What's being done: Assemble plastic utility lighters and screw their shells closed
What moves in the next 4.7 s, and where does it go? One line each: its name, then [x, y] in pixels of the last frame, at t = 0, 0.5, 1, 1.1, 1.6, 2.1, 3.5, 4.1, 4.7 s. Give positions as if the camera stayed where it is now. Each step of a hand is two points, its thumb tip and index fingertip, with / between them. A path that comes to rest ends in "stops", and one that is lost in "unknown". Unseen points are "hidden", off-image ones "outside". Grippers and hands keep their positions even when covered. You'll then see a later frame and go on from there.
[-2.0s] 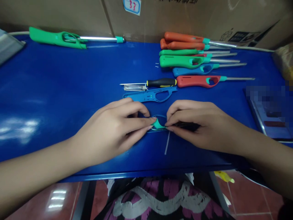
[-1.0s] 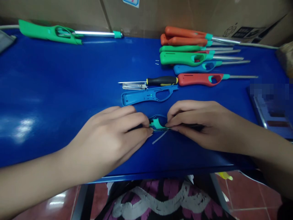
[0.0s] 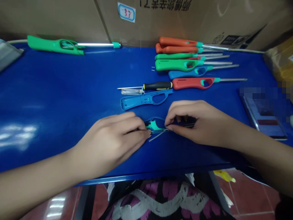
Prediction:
blue lighter body with teal trigger and metal nozzle: [155, 127] [156, 123] [159, 115] [159, 115] [159, 118] [159, 119] [160, 114] stops
clear fuel tank: [132, 92] [132, 92] [132, 93] [132, 93] [132, 95] [132, 90] [143, 116] [144, 117] [146, 120]
left hand: [146, 139]/[151, 137] [130, 98]/[132, 90] [130, 96]/[130, 92] [130, 97]/[129, 93] [131, 99]/[129, 96] [133, 99]/[128, 95] [143, 121]/[148, 114] [145, 122]/[150, 116] [143, 125]/[152, 118]
right hand: [171, 125]/[168, 128] [172, 122]/[171, 125] [175, 114]/[172, 118] [175, 113]/[172, 117] [169, 132]/[164, 128] [167, 126]/[168, 127] [167, 119]/[166, 121] [166, 120]/[166, 123] [165, 122]/[166, 125]

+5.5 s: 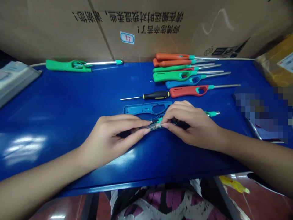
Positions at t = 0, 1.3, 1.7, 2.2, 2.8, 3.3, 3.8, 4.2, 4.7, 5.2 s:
clear fuel tank: [149, 126] [147, 125] [148, 127] [148, 128] [146, 126] [146, 126] [147, 125] [146, 126] [141, 126] [144, 125]
left hand: [148, 133]/[152, 126] [148, 129]/[149, 122] [149, 133]/[152, 125] [149, 132]/[154, 126] [147, 130]/[151, 124] [147, 129]/[151, 124] [147, 128]/[150, 124] [147, 128]/[151, 124] [144, 130]/[149, 124] [143, 127]/[150, 127]
right hand: [164, 125]/[166, 128] [163, 125]/[165, 128] [162, 124]/[166, 128] [162, 127]/[166, 129] [164, 129]/[164, 131] [163, 127]/[165, 129] [163, 126]/[164, 130] [163, 126]/[163, 130] [168, 118]/[166, 120] [164, 136]/[151, 124]

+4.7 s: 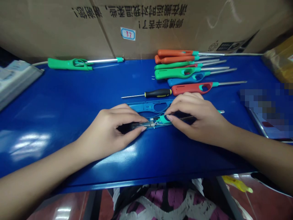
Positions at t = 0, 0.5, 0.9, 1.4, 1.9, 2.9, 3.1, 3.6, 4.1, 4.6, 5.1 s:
blue lighter body with teal trigger and metal nozzle: [163, 120] [162, 119] [161, 121] [162, 121] [160, 119] [157, 119] [157, 121] [156, 123] [160, 123] [157, 122] [156, 122]
blue plastic shell half: [150, 106] [150, 106] [150, 106] [150, 106] [150, 106] [150, 106] [149, 105] [152, 105] [151, 120] [148, 121] [148, 122]
left hand: [145, 128]/[151, 123] [144, 126]/[151, 125] [142, 126]/[148, 125] [143, 125]/[147, 124] [144, 132]/[157, 124] [147, 133]/[156, 126] [146, 130]/[155, 125] [137, 117]/[146, 105] [136, 130]/[142, 118] [136, 131]/[140, 119] [136, 132]/[140, 121]
right hand: [170, 116]/[168, 118] [165, 135]/[153, 122] [171, 127]/[156, 116] [176, 122]/[180, 119] [172, 121]/[172, 118] [172, 110]/[166, 108] [173, 107]/[163, 105] [173, 104]/[173, 104] [168, 123]/[158, 108] [163, 125]/[158, 114] [163, 125]/[158, 114]

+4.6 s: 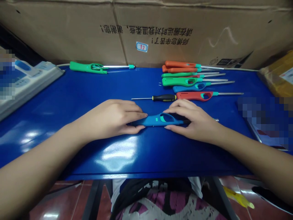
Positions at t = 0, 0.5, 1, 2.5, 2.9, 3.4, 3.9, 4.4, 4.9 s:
blue lighter body with teal trigger and metal nozzle: [163, 122] [162, 122] [163, 122] [163, 116] [167, 116] [168, 114] [166, 109] [153, 100] [143, 99]
blue plastic shell half: [155, 120] [155, 121] [156, 121] [154, 115] [160, 116] [161, 114] [159, 108] [145, 99] [135, 98]
left hand: [144, 128]/[147, 119] [144, 129]/[148, 120] [145, 127]/[147, 120] [150, 106]/[153, 111] [155, 124]/[158, 114] [154, 124]/[159, 112] [149, 113]/[153, 107] [131, 90]/[135, 95] [120, 82]/[121, 92]
right hand: [167, 126]/[164, 115] [167, 126]/[164, 115] [169, 127]/[165, 116] [169, 122]/[162, 112] [171, 119]/[169, 115] [172, 116]/[172, 113] [173, 115]/[175, 110] [177, 110]/[177, 102] [177, 111]/[179, 109]

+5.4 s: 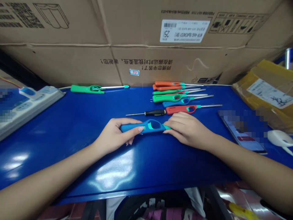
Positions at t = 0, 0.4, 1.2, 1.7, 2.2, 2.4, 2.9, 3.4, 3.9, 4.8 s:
blue lighter body with teal trigger and metal nozzle: [150, 127] [150, 130] [158, 129] [158, 132] [159, 133] [160, 133] [161, 133] [161, 133] [162, 133] [166, 136]
black and yellow screwdriver: [149, 113] [149, 113] [149, 113] [149, 113] [149, 113] [148, 114] [152, 114] [171, 105] [169, 105] [174, 110]
left hand: [145, 128]/[144, 126] [146, 128]/[144, 130] [145, 135]/[147, 119] [145, 137]/[147, 126] [145, 141]/[147, 129] [144, 141]/[147, 130] [145, 141]/[148, 131] [145, 141]/[149, 132] [143, 140]/[150, 132] [147, 136]/[149, 124]
right hand: [165, 132]/[164, 128] [164, 135]/[162, 133] [166, 132]/[158, 123] [163, 138]/[162, 126] [164, 119]/[158, 112] [161, 117]/[154, 110] [165, 111]/[161, 110] [171, 107]/[173, 106] [170, 107]/[172, 105] [198, 86]/[188, 98]

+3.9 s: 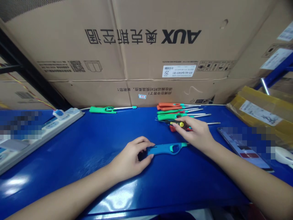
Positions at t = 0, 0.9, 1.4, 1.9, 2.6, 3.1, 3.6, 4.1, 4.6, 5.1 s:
blue lighter body with teal trigger and metal nozzle: [168, 149] [172, 151] stops
black and yellow screwdriver: [173, 123] [177, 128] [172, 129] [172, 134] [167, 143] [171, 138] [170, 142] stops
tiny silver screw: hidden [154, 144] [152, 145] [151, 151] [151, 151] [154, 155] stops
left hand: [152, 155]/[158, 147] [156, 151]/[157, 140] [154, 147]/[154, 148] [155, 156]/[152, 154] [154, 154]/[148, 157] [159, 162]/[160, 148] [161, 164]/[161, 151] stops
right hand: [174, 125]/[175, 123] [193, 110]/[188, 117] [180, 120]/[179, 119] [183, 125]/[180, 123] [173, 142]/[176, 134] [181, 129]/[181, 126] [177, 136]/[178, 131] [175, 140]/[176, 131] [177, 139]/[178, 131] [177, 140]/[178, 133]

